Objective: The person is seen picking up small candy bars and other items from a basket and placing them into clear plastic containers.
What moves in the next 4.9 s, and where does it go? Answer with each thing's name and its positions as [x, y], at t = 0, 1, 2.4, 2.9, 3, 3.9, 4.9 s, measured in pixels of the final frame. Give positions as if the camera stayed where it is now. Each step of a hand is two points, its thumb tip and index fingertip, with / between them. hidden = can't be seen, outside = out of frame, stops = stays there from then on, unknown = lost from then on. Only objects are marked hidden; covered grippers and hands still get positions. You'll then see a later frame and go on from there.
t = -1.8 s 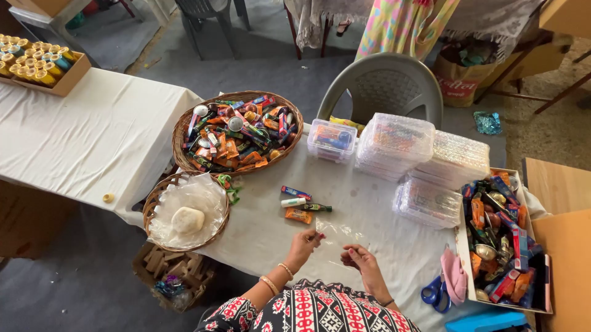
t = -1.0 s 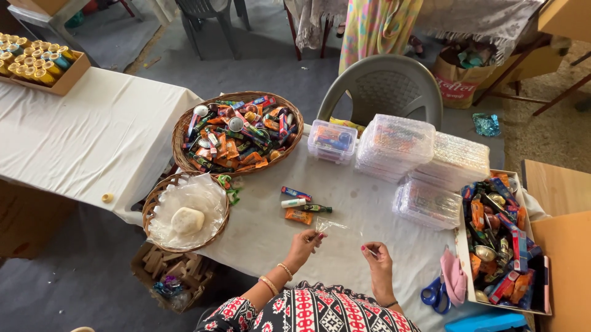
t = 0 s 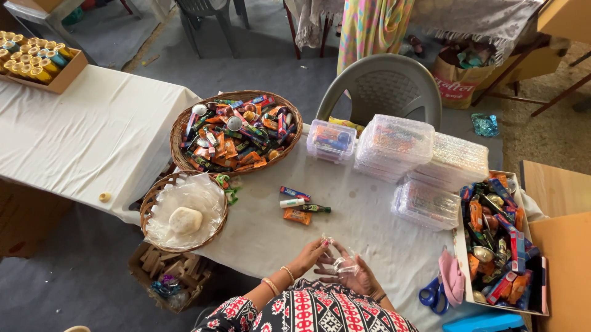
small clear plastic bag: [340, 259] [317, 231] [326, 232] [336, 229] [336, 227] [335, 233] [336, 221]
miniature dark green bottle: [314, 208] [314, 208] [365, 237] [344, 238] [338, 237] [325, 238] [325, 238]
miniature blue and red toothpaste box: [295, 193] [295, 193] [295, 193] [295, 193] [295, 193] [308, 192] [343, 245]
left hand: [327, 244]/[333, 244] [304, 264]/[319, 234] [306, 246]/[310, 225] [312, 243]/[317, 220] [312, 242]/[318, 220] [298, 198]/[306, 187] [329, 247]/[339, 236]
right hand: [360, 253]/[332, 240] [330, 249]/[323, 245] [370, 247]/[375, 237] [351, 247]/[351, 235] [349, 247]/[346, 235] [336, 243]/[340, 239] [348, 249]/[346, 244]

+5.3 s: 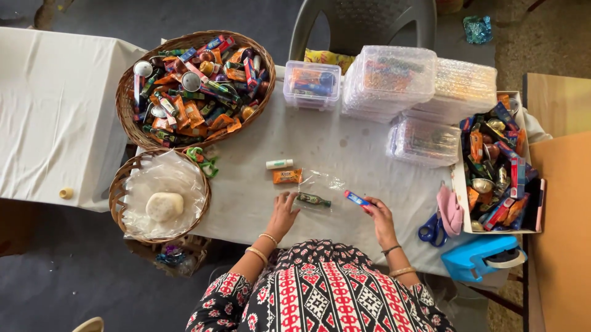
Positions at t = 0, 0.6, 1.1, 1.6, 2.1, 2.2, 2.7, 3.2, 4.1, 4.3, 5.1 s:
miniature blue and red toothpaste box: [359, 200] [319, 194] [313, 197] stops
small white tube with green label: [280, 164] [280, 164] [280, 164] [280, 164] [281, 161] [295, 167] [353, 186] [329, 184] [314, 185] stops
small orange packet: [287, 176] [287, 176] [287, 176] [287, 176] [287, 176] [287, 176] [287, 176] [287, 176] [288, 176] [287, 177] [345, 185]
left hand: [298, 210]/[296, 192] [298, 213]/[299, 193] [301, 212]/[299, 188] [278, 186]/[282, 174] [272, 174]/[272, 161] [281, 177]/[283, 165] [303, 205]/[300, 182] [300, 209]/[298, 186] [281, 185]/[279, 176] [285, 184]/[278, 177] [302, 204]/[297, 177]
right hand: [370, 204]/[367, 198] [330, 199]/[326, 190] [331, 202]/[324, 193] [336, 198]/[337, 189] [353, 192]/[354, 183] [352, 189]/[353, 181] [366, 189]/[370, 185] [344, 186]/[342, 183] [346, 189]/[345, 182] [351, 190]/[352, 184] [351, 190]/[357, 184]

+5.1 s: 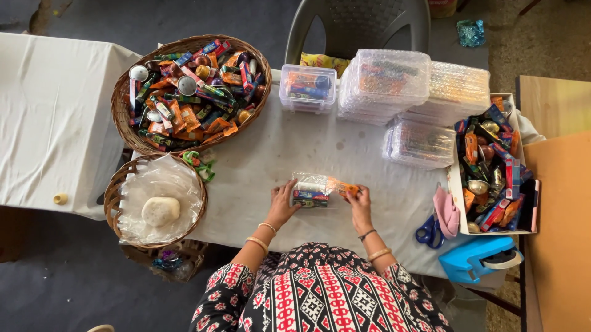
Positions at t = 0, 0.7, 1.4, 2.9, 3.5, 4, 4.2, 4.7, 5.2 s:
small orange packet: [343, 186] [326, 182] [319, 181] [308, 179] [312, 180] [311, 185] stops
left hand: [300, 205]/[295, 179] [299, 207]/[296, 178] [301, 207]/[292, 185] [300, 208]/[294, 180] [292, 212]/[289, 186] [288, 209]/[281, 185] [274, 195]/[261, 177] [324, 197]/[318, 178] [341, 212]/[338, 201]
right hand: [349, 191]/[355, 185] [330, 183]/[338, 180] [333, 185]/[336, 183] [326, 200]/[334, 188] [366, 241]/[373, 239] [402, 252]/[407, 251] [526, 262]/[528, 264] outside outside

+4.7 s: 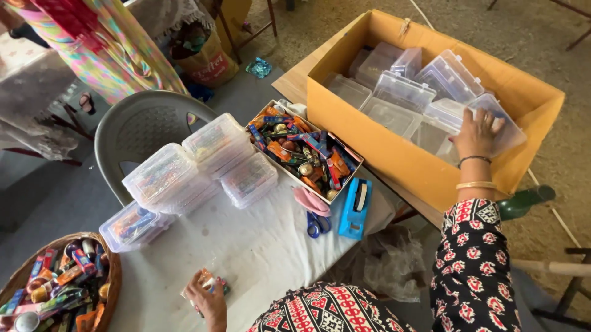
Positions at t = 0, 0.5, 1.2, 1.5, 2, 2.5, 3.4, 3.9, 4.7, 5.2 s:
clear plastic hinged box with red mark: [454, 115] [433, 120] [228, 276] [215, 283] [225, 280] [211, 275] [205, 290] [215, 277] [189, 290] [225, 281]
pink cloth: [312, 201] [312, 201] [307, 192] [292, 193] [176, 292] [216, 286] [195, 289] [224, 263] [242, 264] [145, 310]
left hand: [219, 279]/[198, 271] [237, 278]/[228, 272] [226, 297]/[215, 278] [212, 306]/[199, 285] [220, 296]/[210, 280] [219, 298]/[194, 281] [213, 304]/[196, 287] [217, 316]/[198, 284] [166, 323]/[185, 295] [200, 296]/[204, 281]
right hand: [450, 136]/[466, 111] [442, 135]/[460, 123] [315, 207]/[308, 193] [299, 196]/[298, 193] [201, 295]/[179, 276] [239, 309]/[223, 287] [209, 283]/[198, 251] [236, 273]/[227, 264] [253, 252]/[260, 259] [186, 309]/[163, 298]

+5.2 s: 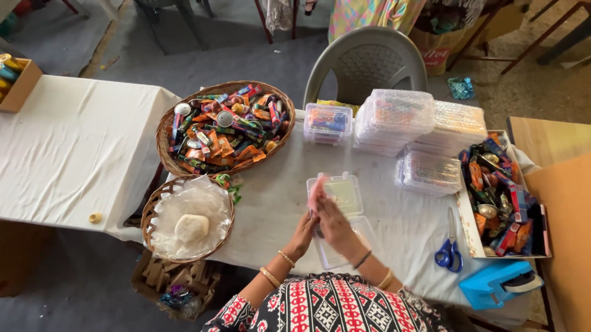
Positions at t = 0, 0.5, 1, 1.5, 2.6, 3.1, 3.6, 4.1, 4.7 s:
small clear plastic bag: [322, 211] [322, 211] [322, 211] [322, 211] [322, 211] [332, 210] [375, 195] [363, 195] [336, 205]
miniature dark green bottle: [328, 224] [328, 224] [328, 224] [328, 224] [328, 224] [333, 222] [369, 204] [352, 210] [335, 217]
miniature blue and red toothpaste box: [328, 217] [328, 217] [328, 217] [328, 217] [328, 217] [332, 215] [372, 201] [366, 203] [336, 211]
small white tube with green label: [326, 210] [326, 210] [326, 210] [326, 210] [326, 210] [329, 209] [370, 193] [359, 195] [334, 204]
small orange packet: [321, 202] [321, 202] [321, 202] [321, 202] [321, 202] [328, 202] [374, 188] [358, 188] [337, 198]
clear plastic hinged box with red mark: [340, 223] [336, 214] [329, 206] [330, 205] [293, 217] [289, 214] [321, 204] [335, 204] [338, 197]
pink cloth: [319, 193] [321, 198] [325, 203] [341, 215] [404, 217] stops
left hand: [315, 214]/[322, 207] [309, 206]/[320, 205] [305, 201]/[315, 196] [305, 198]/[317, 198] [270, 206]/[277, 207] [279, 233]/[272, 214] [301, 214]/[303, 196] [311, 224]/[315, 197] [316, 218]/[326, 194]
right hand: [323, 216]/[318, 195] [328, 222]/[323, 213] [330, 222]/[326, 212] [345, 229]/[338, 217] [346, 213]/[354, 201] [343, 208]/[347, 210] [389, 203]/[391, 203] [375, 200]/[377, 199] [349, 203]/[352, 199]

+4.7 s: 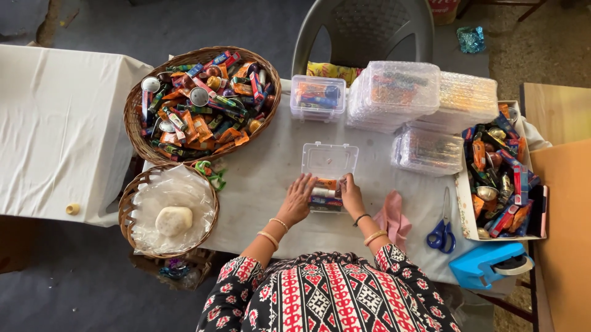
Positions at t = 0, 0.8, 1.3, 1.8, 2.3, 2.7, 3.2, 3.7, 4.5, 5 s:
miniature blue and red toothpaste box: [325, 200] [331, 197] [328, 197] [333, 199] [333, 200] [338, 201] [331, 199] stops
left hand: [306, 201]/[315, 177] [323, 201]/[322, 183] [324, 205]/[325, 182] [324, 206]/[325, 180] [329, 203]/[327, 180] [333, 208]/[334, 186] [318, 189]/[322, 169] [316, 188]/[317, 174] [316, 211]/[323, 199] [316, 211]/[324, 199]
right hand: [340, 182]/[344, 178] [338, 191]/[336, 176] [337, 194]/[328, 176] [346, 202]/[343, 191] [345, 201]/[341, 185] [351, 197]/[344, 184] [350, 201]/[346, 189] [356, 198]/[359, 192] [342, 213]/[349, 198] [345, 213]/[347, 205]

